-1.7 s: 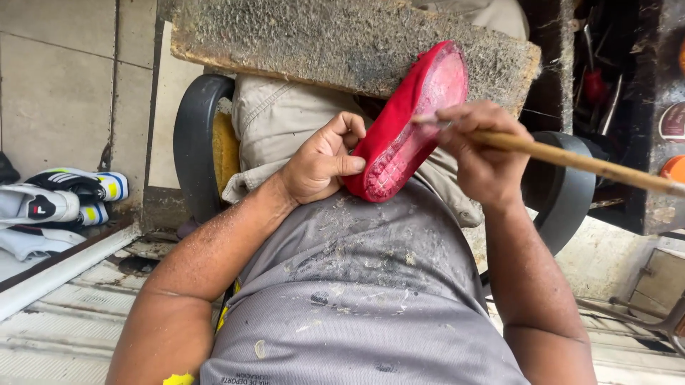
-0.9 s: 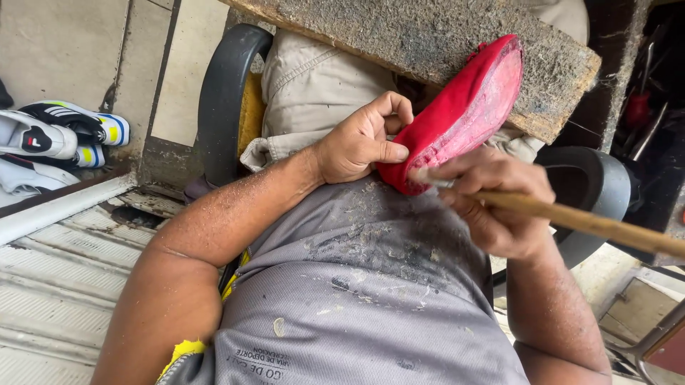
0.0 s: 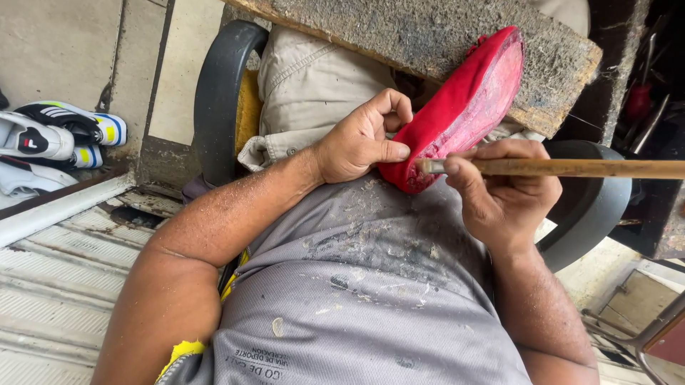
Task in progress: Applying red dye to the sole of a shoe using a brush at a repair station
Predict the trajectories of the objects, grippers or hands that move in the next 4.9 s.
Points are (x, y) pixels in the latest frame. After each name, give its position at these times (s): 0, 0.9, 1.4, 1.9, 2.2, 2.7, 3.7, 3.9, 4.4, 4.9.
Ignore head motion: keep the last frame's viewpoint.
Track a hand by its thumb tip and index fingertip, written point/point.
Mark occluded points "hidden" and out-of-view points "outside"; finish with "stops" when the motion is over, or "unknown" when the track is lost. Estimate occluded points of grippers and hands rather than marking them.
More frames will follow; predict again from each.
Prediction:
red shoe: (458, 111) (456, 113) (456, 113) (459, 112) (460, 111) (491, 58) (541, 57) (577, 94) (557, 121) (555, 135)
long wooden-handled brush: (557, 168) (554, 182) (558, 195) (585, 194) (597, 201) outside outside outside outside outside
left hand: (411, 156)/(404, 123) (413, 159)/(405, 127) (412, 154)/(412, 125) (408, 150)/(407, 118) (405, 147)/(405, 112) (416, 93)/(424, 27) (487, 49)/outside (519, 79)/(547, 19) (516, 118)/(544, 58) (520, 129)/(547, 74)
right hand: (450, 162)/(483, 160) (456, 165)/(488, 168) (447, 177)/(481, 174) (469, 152)/(503, 157) (470, 168)/(503, 169) outside outside outside outside outside

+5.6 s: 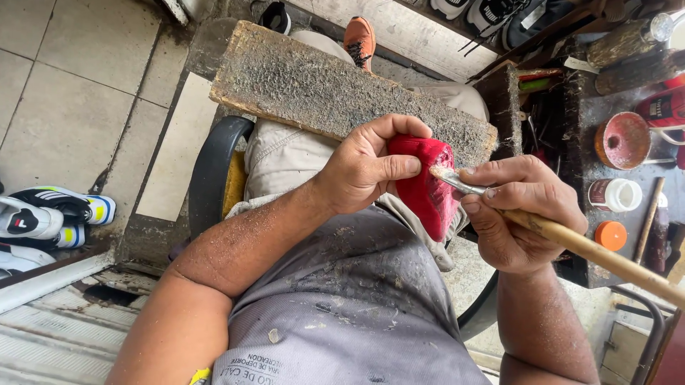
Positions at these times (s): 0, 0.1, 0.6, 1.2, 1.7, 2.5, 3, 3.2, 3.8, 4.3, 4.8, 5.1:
red shoe: (425, 184) (425, 184) (426, 179) (433, 164) (448, 148) (445, 146) (437, 157) (436, 155) (425, 167) (425, 174) (423, 176) (421, 170)
long wooden-handled brush: (567, 238) (563, 245) (565, 290) (566, 210) (575, 206) (579, 201) (579, 194) (576, 189) (570, 195) (569, 184) (561, 196) (559, 199)
left hand: (419, 166)/(426, 135) (419, 165)/(426, 134) (417, 157)/(425, 127) (413, 159)/(416, 125) (413, 174)/(410, 143) (406, 191)/(399, 164) (408, 187)/(406, 160) (406, 184)/(403, 158) (405, 176)/(407, 147) (408, 173)/(410, 144) (407, 163)/(409, 135) (403, 157)/(406, 131)
right hand: (470, 197)/(486, 200) (467, 198)/(482, 202) (462, 218)/(467, 230) (481, 183)/(517, 187) (494, 184)/(527, 186) (488, 176)/(515, 173) (483, 176)/(512, 173) (487, 168)/(514, 166) (475, 180)/(501, 180) (477, 173)/(503, 172) (463, 183)/(483, 185) (460, 186)/(474, 188)

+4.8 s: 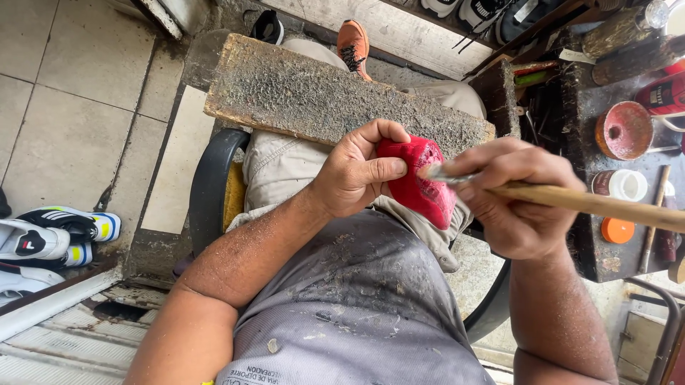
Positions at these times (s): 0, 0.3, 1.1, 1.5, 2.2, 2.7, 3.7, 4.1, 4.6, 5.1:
red shoe: (418, 180) (417, 174) (407, 123) (404, 123) (410, 124) (416, 126) stops
long wooden-handled brush: (557, 197) (555, 200) (552, 101) (549, 113) (560, 108) (560, 108) (563, 127) (570, 130) (575, 139) (584, 123)
left hand: (402, 168)/(402, 139) (398, 162)/(399, 135) (395, 61)/(398, 51) (396, 66)/(398, 55) (411, 65)/(410, 53) (423, 64)/(420, 54) (437, 62)/(433, 55) (428, 63)/(427, 55) (421, 67)/(422, 56) (426, 68)/(427, 56)
right hand: (458, 187)/(478, 188) (454, 190)/(469, 192) (449, 81)/(468, 78) (444, 84)/(463, 87) (456, 79)/(471, 87) (445, 81)/(462, 89) (437, 101)/(446, 111) (449, 108)/(461, 115) (461, 112)/(477, 120) (468, 99)/(484, 106)

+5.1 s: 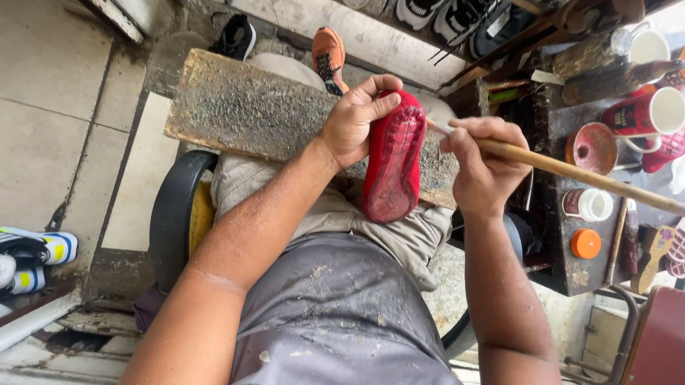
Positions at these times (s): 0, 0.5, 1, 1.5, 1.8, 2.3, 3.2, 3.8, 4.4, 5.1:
red shoe: (394, 157) (398, 159) (403, 155) (398, 188) (391, 193) (395, 202) (389, 203) (389, 198) (392, 208) (391, 210)
long wooden-handled brush: (559, 168) (551, 138) outside outside outside (602, 243) (533, 199) (509, 244) (574, 205) (566, 197)
left hand: (401, 98)/(402, 85) (410, 101)/(411, 89) (389, 137)/(399, 118) (388, 156)/(402, 143) (386, 156)/(396, 141) (398, 167)/(409, 162) (394, 172)/(405, 167) (395, 166)/(402, 163) (397, 182)/(411, 172) (398, 180)/(410, 172)
right hand: (444, 135)/(460, 144) (425, 145)/(442, 148) (670, 216)/(684, 209) (629, 209)/(639, 209) (643, 222)/(651, 224) (571, 238)/(579, 230) (452, 174)/(480, 179) (405, 228)/(432, 226) (482, 179)/(509, 179) (467, 174)/(493, 178)

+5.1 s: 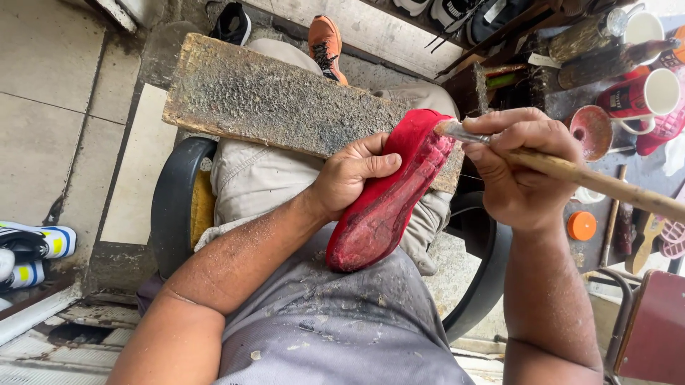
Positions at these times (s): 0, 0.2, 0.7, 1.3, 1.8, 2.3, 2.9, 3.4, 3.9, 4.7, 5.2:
red shoe: (391, 192) (388, 189) (385, 190) (386, 192) (387, 193) (385, 193) (386, 190) (386, 194) (384, 190) stops
long wooden-handled brush: (565, 170) (533, 210) (534, 217) (569, 157) (561, 166) (579, 123) (588, 115) (577, 116) (543, 137) (526, 191) (571, 175)
left hand: (397, 162)/(408, 154) (391, 157)/(404, 148) (391, 154)/(403, 146) (392, 157)/(405, 148) (395, 159)/(415, 142) (390, 158)/(405, 145) (390, 161)/(408, 135) (390, 162)/(411, 138) (391, 158)/(411, 135) (380, 147)/(390, 132) (383, 152)/(395, 133)
right hand: (466, 152)/(492, 154) (434, 185)/(455, 188) (437, 170)/(457, 177) (468, 132)/(501, 134) (458, 150)/(482, 148) (478, 128)/(507, 121) (489, 120)/(514, 115) (471, 124)/(509, 113) (445, 145)/(469, 137) (416, 170)/(450, 177) (474, 150)/(507, 156)

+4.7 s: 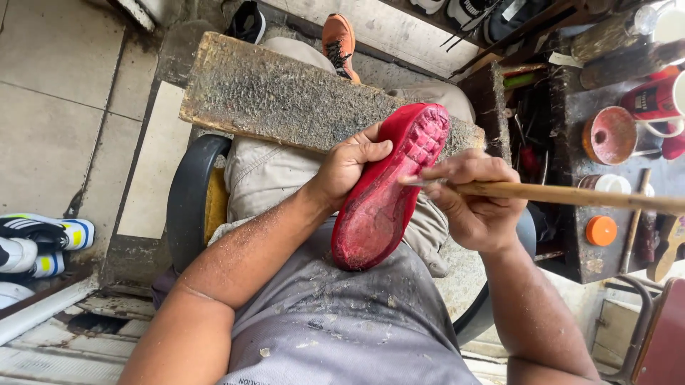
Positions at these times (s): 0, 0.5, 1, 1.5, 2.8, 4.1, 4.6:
long wooden-handled brush: (546, 192) (594, 177) (607, 132) (562, 227) outside (512, 181) (493, 220)
left hand: (394, 145)/(404, 130) (397, 151)/(410, 132) (402, 158)/(425, 131) (394, 142)/(411, 127) (370, 156)/(379, 154) (386, 160)/(394, 162) (386, 159)/(393, 162)
right hand: (431, 170)/(466, 177) (491, 149)/(526, 156) (501, 125)/(536, 121) (474, 206)/(497, 210) (669, 200)/(672, 213) (430, 162)/(446, 164) (404, 189)/(424, 192)

